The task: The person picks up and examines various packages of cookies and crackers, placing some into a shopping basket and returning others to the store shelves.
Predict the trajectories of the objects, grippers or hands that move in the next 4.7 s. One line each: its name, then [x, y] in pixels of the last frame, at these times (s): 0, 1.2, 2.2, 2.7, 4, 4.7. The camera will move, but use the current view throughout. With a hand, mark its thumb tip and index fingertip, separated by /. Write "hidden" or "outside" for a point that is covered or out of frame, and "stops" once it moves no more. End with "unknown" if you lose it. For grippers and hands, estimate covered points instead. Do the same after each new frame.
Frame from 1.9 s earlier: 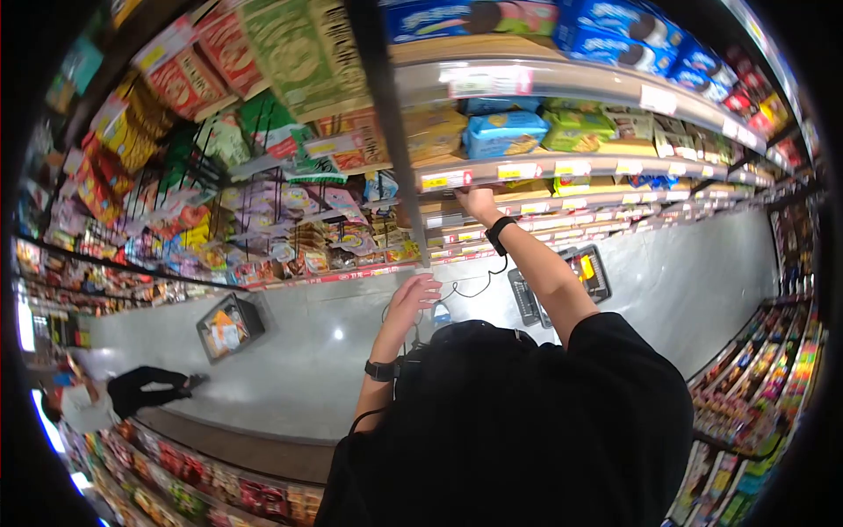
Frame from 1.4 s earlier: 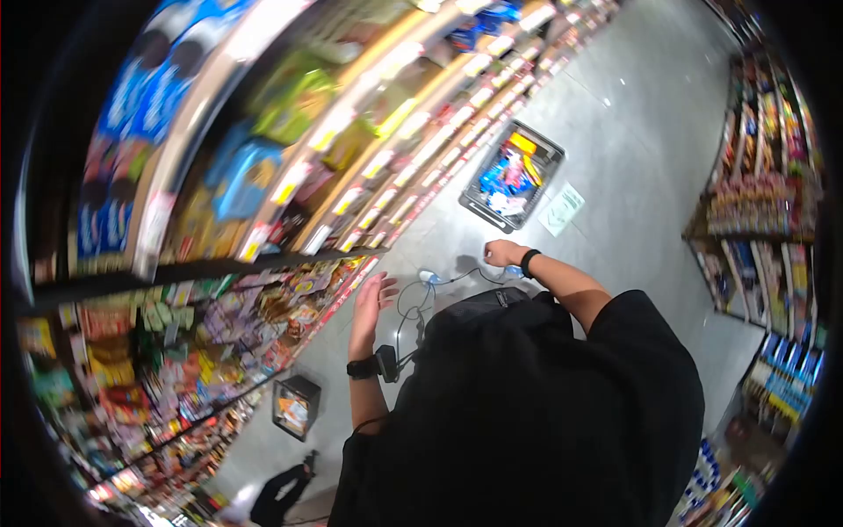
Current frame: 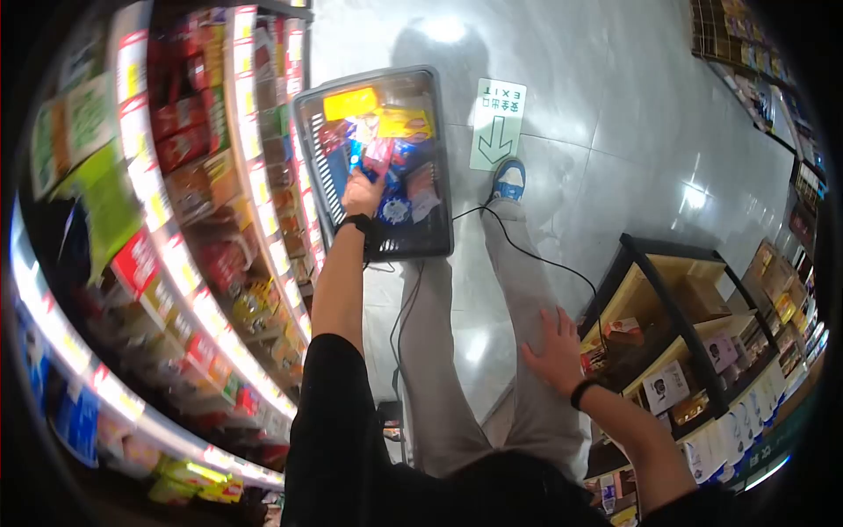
pink Nabati wafer pack: [378, 154] outside outside outside outside outside
left hand: [383, 175]/[357, 172] outside outside outside outside outside
right hand: [527, 349]/[547, 310] outside outside outside outside outside

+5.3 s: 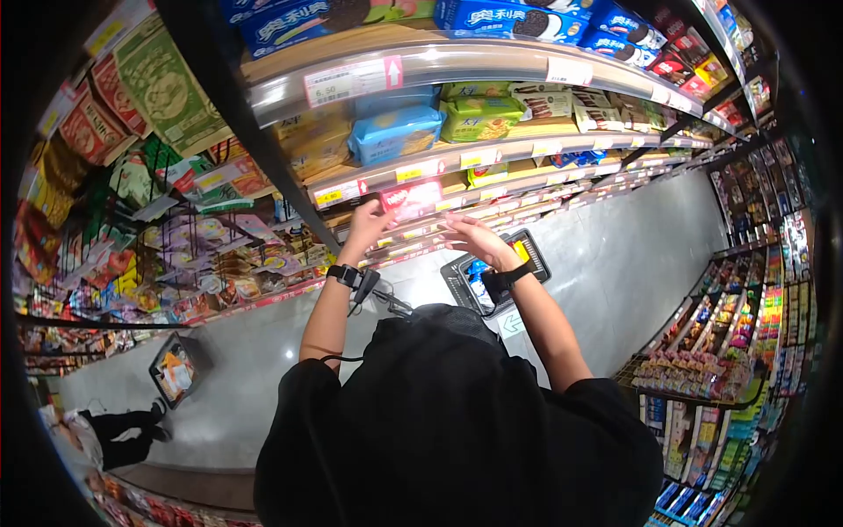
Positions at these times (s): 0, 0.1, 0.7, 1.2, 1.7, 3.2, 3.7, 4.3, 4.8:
pink Nabati wafer pack: [411, 200] [390, 201] [389, 202] [394, 189] stops
yellow Nabati wafer pack: hidden hidden hidden [520, 274] [520, 274] [535, 310] [520, 281] [508, 290] [514, 296]
left hand: [395, 212]/[392, 212] [382, 205]/[376, 205] [370, 201]/[360, 194] [442, 274]/[439, 259] [491, 327]/[497, 324] [537, 318]/[543, 316] [570, 325]/[580, 305] [550, 356]/[540, 323] [553, 357]/[555, 335]
right hand: [452, 223]/[445, 222] [473, 230]/[465, 230] [528, 283]/[518, 285] [533, 319]/[529, 322] [523, 345]/[519, 350] [592, 302]/[594, 300] [596, 306]/[589, 296] [602, 336]/[585, 316] [616, 335]/[592, 329]

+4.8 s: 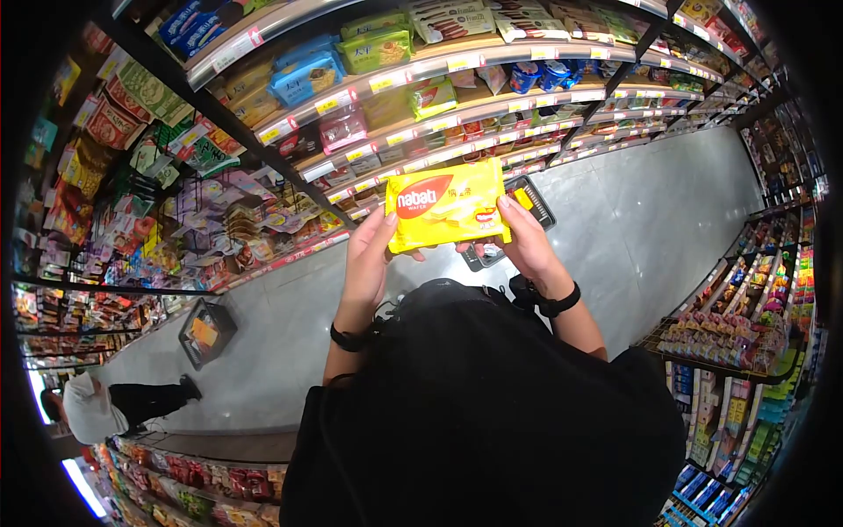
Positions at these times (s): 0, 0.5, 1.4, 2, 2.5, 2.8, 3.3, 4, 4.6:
yellow Nabati wafer pack: [447, 206] [455, 223] [473, 233] [514, 239] [481, 206] [462, 191] [422, 149] [402, 127] [395, 116]
left hand: [392, 215]/[409, 199] [405, 239]/[419, 245] [414, 235]/[437, 252] [499, 221]/[513, 229] [432, 163]/[441, 168] [376, 143]/[384, 142] [386, 138]/[384, 126] [381, 119]/[373, 112] [412, 116]/[395, 115]
right hand: [499, 200]/[469, 197] [499, 234]/[497, 221] [519, 234]/[525, 225] [573, 229]/[581, 217] [513, 180]/[518, 166] [463, 156]/[463, 142] [427, 133]/[430, 122] [507, 198]/[503, 202] [533, 286]/[531, 289]

